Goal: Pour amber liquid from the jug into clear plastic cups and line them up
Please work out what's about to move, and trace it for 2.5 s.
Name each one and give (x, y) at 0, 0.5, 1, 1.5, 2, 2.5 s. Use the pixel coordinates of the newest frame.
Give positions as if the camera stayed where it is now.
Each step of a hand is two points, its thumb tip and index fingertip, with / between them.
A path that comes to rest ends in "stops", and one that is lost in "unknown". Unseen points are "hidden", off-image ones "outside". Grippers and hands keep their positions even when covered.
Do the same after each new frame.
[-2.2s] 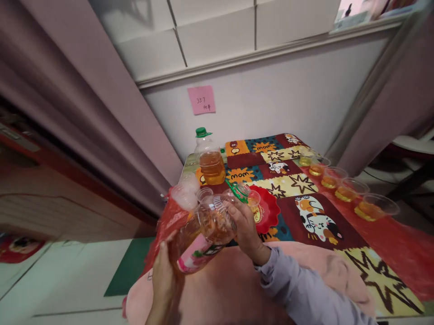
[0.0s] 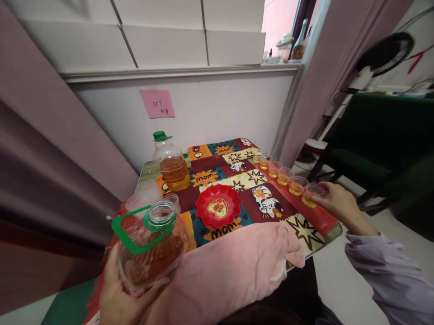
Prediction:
open plastic jug with green handle: hidden (153, 250) (149, 259) (152, 261) (160, 261) (157, 259)
clear plastic cup of amber liquid: (313, 196) (311, 201) (300, 202) (281, 204) stops
empty clear plastic cup: (171, 202) (171, 202) (171, 202) (166, 206) (169, 206) (201, 183)
right hand: (306, 193)/(316, 186) (304, 197)/(312, 195) (268, 182)/(267, 177) (171, 213)/(170, 214) (173, 209)/(174, 212) (206, 188)/(203, 191)

